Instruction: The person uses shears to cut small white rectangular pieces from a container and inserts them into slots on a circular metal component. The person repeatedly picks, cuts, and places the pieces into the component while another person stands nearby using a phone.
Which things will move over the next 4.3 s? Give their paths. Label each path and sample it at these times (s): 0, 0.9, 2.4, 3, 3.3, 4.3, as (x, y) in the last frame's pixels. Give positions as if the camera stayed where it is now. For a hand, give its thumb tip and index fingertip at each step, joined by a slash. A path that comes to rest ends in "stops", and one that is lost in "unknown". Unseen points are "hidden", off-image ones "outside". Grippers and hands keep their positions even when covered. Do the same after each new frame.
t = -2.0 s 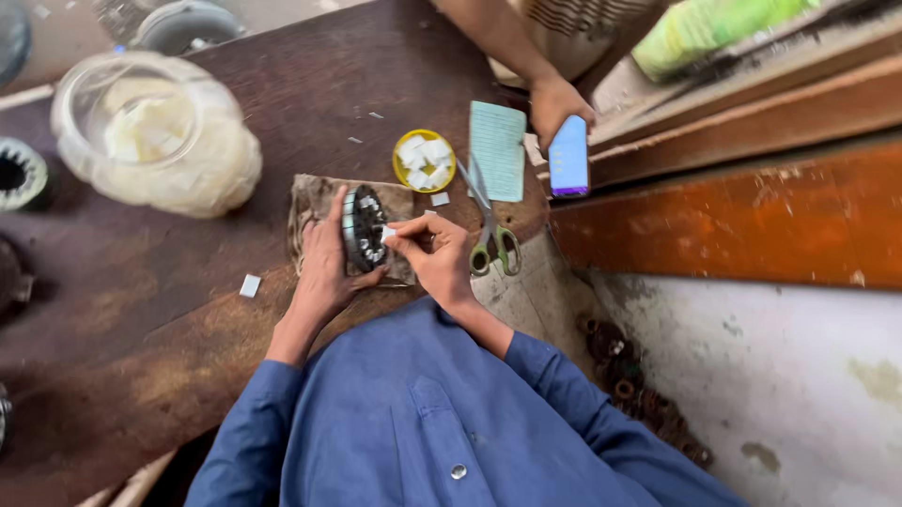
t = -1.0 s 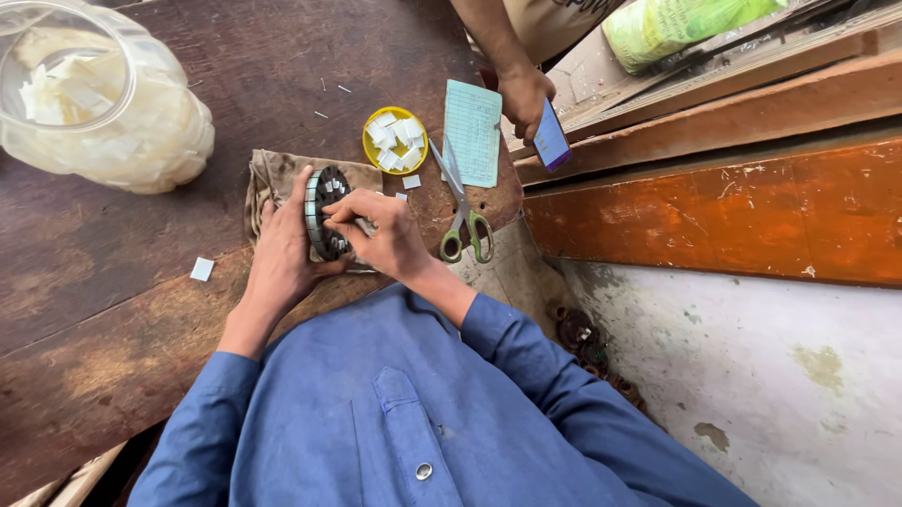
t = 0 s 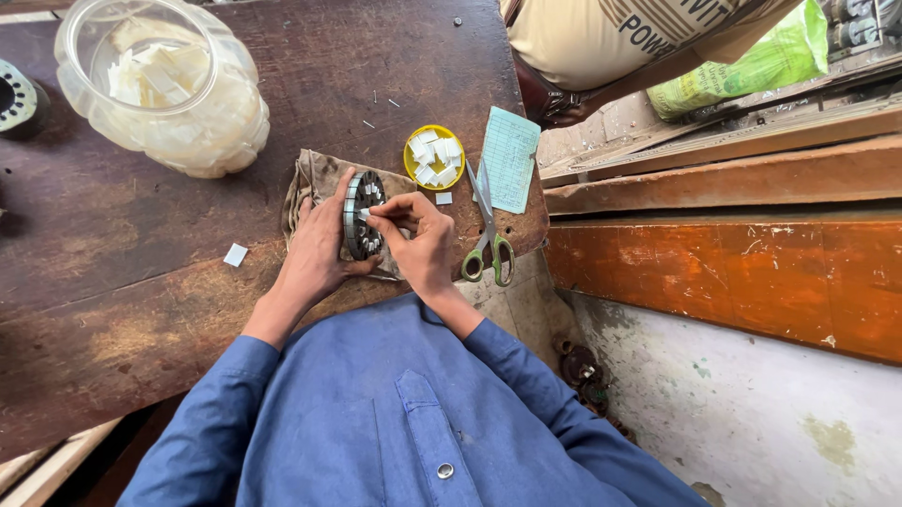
left hand: (378, 265)/(346, 168) (336, 224)/(347, 215) (339, 221)/(347, 215) (339, 220)/(346, 209) (341, 219)/(347, 217) (345, 212)/(349, 210)

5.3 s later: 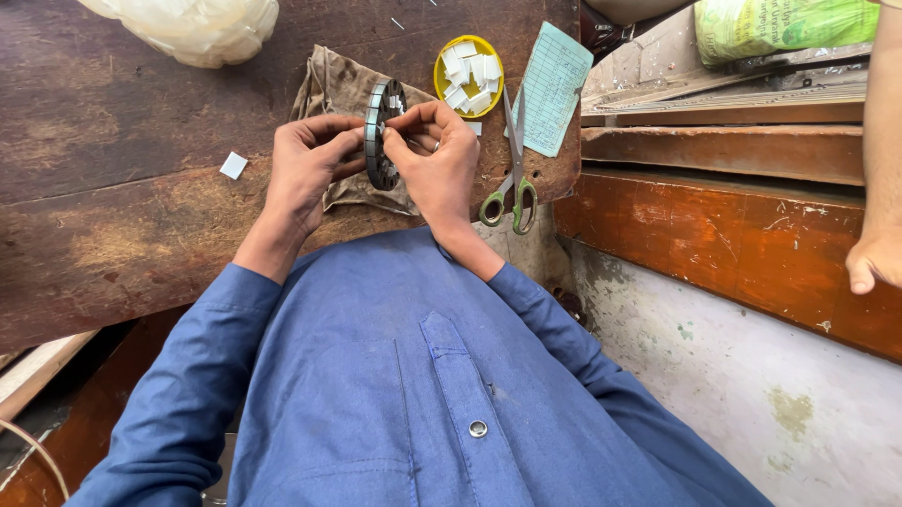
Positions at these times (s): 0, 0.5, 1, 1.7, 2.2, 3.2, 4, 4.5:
round metal stator with shaft and white slot liners: (382, 134) (381, 136) (426, 139) (406, 148) (399, 142) (399, 142) (399, 142) (387, 146)
small white insulation paper piece: hidden hidden hidden hidden (456, 145) (419, 192) (401, 197) (400, 148)
left hand: (357, 130)/(368, 126) (360, 132)/(371, 114) (420, 154)/(424, 117) (399, 141)/(402, 125) (317, 157)/(343, 131) (404, 192)/(406, 188) (394, 201)/(395, 200) (408, 214)/(386, 110)
right hand: (388, 131)/(400, 123) (400, 132)/(414, 113) (456, 159)/(458, 139) (453, 161)/(453, 142) (457, 159)/(469, 142) (433, 195)/(437, 192) (407, 215)/(408, 205) (401, 157)/(404, 153)

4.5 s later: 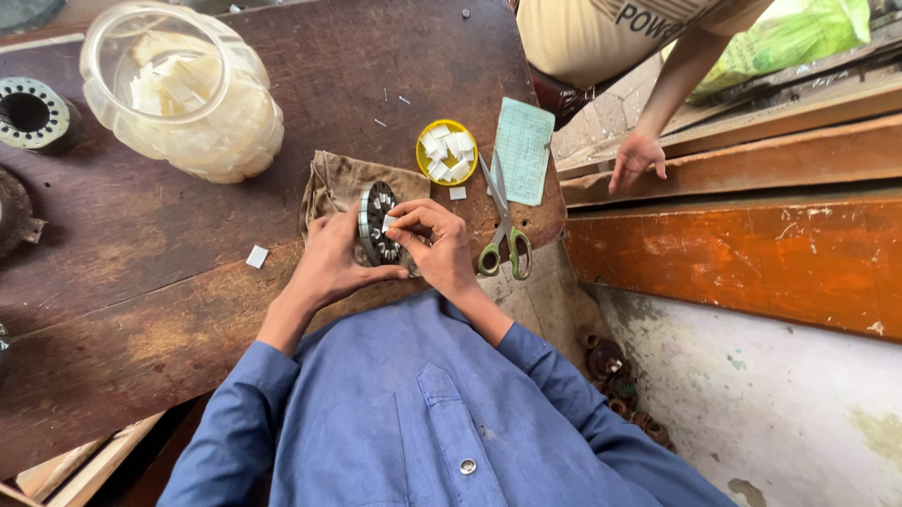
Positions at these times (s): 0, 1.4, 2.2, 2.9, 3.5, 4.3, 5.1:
small white insulation paper piece: (388, 224) hidden hidden (372, 231) (377, 238) (369, 227) hidden
left hand: (404, 278)/(374, 195) (391, 279)/(365, 194) (392, 275)/(365, 193) (393, 279)/(363, 193) (392, 290)/(353, 196) (367, 260)/(355, 215) (366, 256)/(358, 229)
right hand: (390, 231)/(392, 227) (385, 233)/(381, 229) (381, 232)/(378, 228) (374, 241)/(373, 233) (386, 237)/(394, 220) (380, 239)/(388, 233) (375, 235)/(383, 230)

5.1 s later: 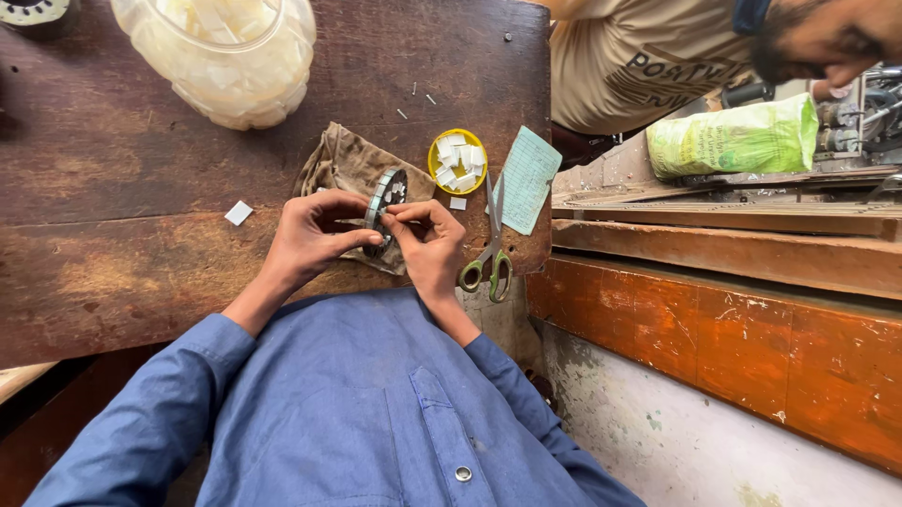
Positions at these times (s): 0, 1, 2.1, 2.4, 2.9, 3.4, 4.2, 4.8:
left hand: (374, 238)/(372, 209) (363, 208)/(373, 205) (364, 209)/(371, 204) (363, 208)/(372, 209) (364, 212)/(373, 212) (365, 213)/(375, 211) (366, 206)/(375, 213) (364, 205)/(374, 205)

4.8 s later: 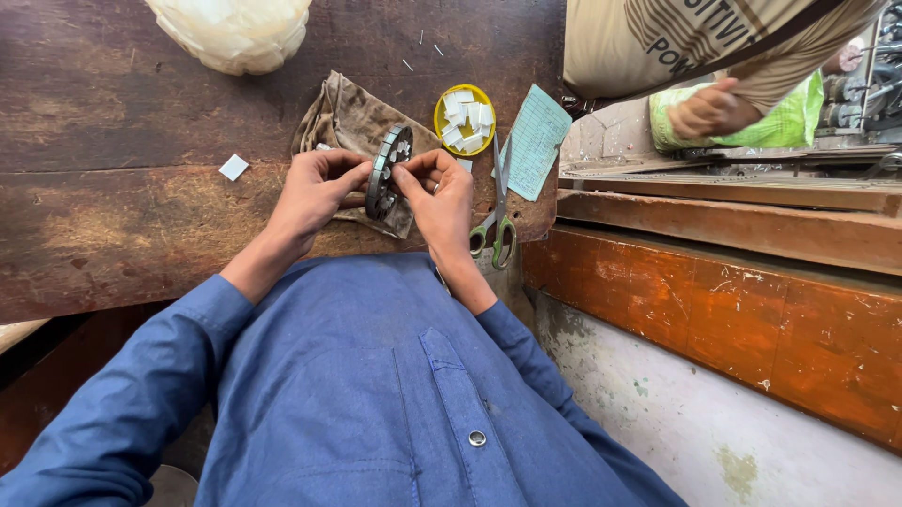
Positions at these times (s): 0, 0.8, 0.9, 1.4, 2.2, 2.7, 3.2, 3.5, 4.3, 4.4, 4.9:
round metal stator with shaft and white slot liners: (388, 170) (416, 183) (429, 178) (432, 174) (446, 175) (433, 154) (400, 16) (380, 4) stops
dark slotted metal stator with shaft: hidden hidden hidden hidden hidden hidden hidden outside outside outside (320, 177)
left hand: (368, 162)/(378, 163) (408, 193)/(414, 172) (420, 197)/(424, 170) (432, 196)/(432, 162) (431, 197)/(418, 145) (463, 120)/(435, 119) outside (333, 109)/(391, 126) outside outside (264, 150)/(293, 150)
right hand: (396, 168)/(403, 165) (427, 182)/(435, 178) (443, 186)/(450, 182) (451, 186)/(449, 176) (481, 185)/(482, 175) (478, 179)/(476, 165) (478, 193)/(478, 179) (418, 224)/(398, 154) (442, 214)/(429, 167) (442, 204)/(429, 166) (468, 136)/(478, 118)

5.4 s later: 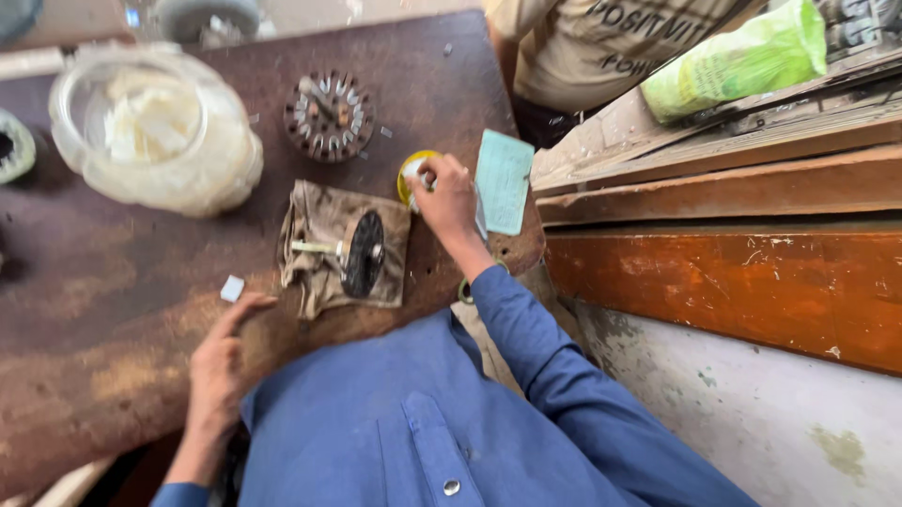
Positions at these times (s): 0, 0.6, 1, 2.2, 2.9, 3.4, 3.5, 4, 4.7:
small white insulation paper piece: hidden (374, 276) (371, 290) hidden (352, 239) (364, 237) (361, 238) (356, 248) hidden
left hand: (251, 336)/(254, 284) (365, 282)/(374, 275) (365, 298)/(369, 291) (361, 268)/(343, 223) (361, 269)/(346, 229) (359, 272)/(346, 234) (359, 273)/(345, 233) (360, 280)/(343, 232) (364, 299)/(345, 251)
right hand: (412, 178)/(424, 176) (402, 285)/(384, 274) (395, 303)/(373, 298) (366, 234)/(369, 228) (364, 246)/(365, 239) (376, 244)/(380, 234) (372, 246)/(375, 240) (365, 249)/(369, 244) (414, 187)/(426, 172)

